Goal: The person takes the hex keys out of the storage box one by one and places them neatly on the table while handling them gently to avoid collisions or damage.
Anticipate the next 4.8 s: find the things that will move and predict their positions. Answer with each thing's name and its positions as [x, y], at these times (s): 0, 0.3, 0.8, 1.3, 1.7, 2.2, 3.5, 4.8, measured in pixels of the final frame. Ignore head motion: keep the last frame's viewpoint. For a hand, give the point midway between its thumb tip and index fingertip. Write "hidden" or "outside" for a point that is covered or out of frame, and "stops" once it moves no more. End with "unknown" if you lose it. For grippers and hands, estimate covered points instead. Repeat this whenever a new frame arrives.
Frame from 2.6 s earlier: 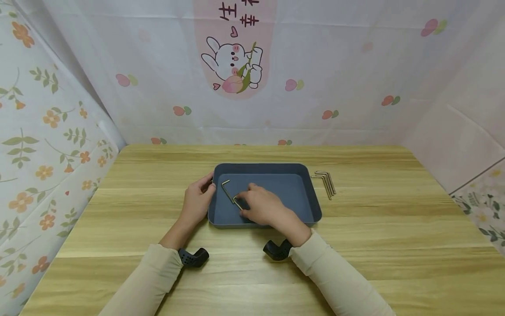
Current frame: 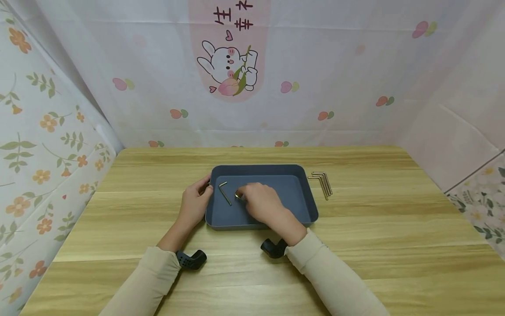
metal L-shaped hex key: [238, 196] [247, 187] [261, 175] [273, 168] [293, 163] [324, 156] [333, 170] [330, 176]
right hand: [245, 198] [252, 190] [264, 179] [274, 169] [296, 163] [327, 154] [336, 167] [335, 172]

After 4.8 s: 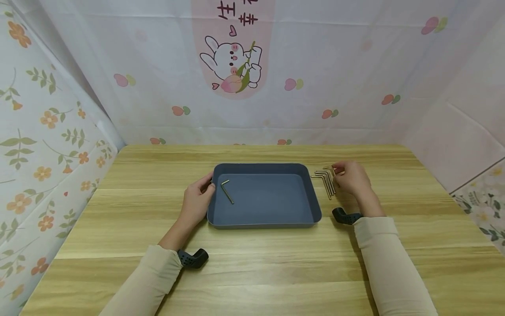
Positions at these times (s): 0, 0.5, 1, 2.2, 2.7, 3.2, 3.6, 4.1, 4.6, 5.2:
right hand: [338, 172] [335, 173] [335, 174] [331, 170] [315, 168] [279, 177] [255, 187] [244, 191] [233, 189] [228, 185]

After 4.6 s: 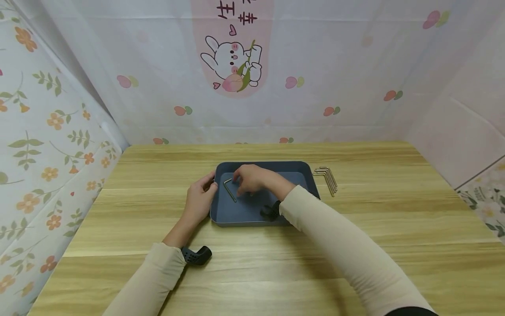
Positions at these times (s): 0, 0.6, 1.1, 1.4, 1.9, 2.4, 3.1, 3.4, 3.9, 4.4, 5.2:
metal L-shaped hex key: [227, 189] [226, 186] [226, 185] [226, 184] [225, 183] [229, 180] [244, 176] [255, 174] [270, 170] [302, 155] [336, 155]
right hand: [236, 188] [230, 183] [229, 181] [228, 181] [226, 182] [233, 183] [248, 178] [257, 176] [271, 170] [303, 153] [336, 152]

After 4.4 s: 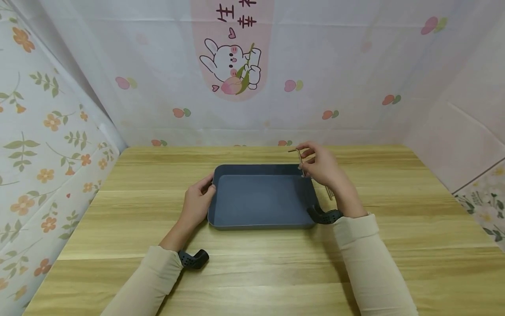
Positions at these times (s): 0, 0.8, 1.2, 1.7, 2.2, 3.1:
metal L-shaped hex key: [301, 158] [334, 158] [335, 164] [334, 169] [334, 172] [331, 177]
right hand: [301, 156] [335, 156] [336, 162] [335, 165] [336, 168] [332, 171]

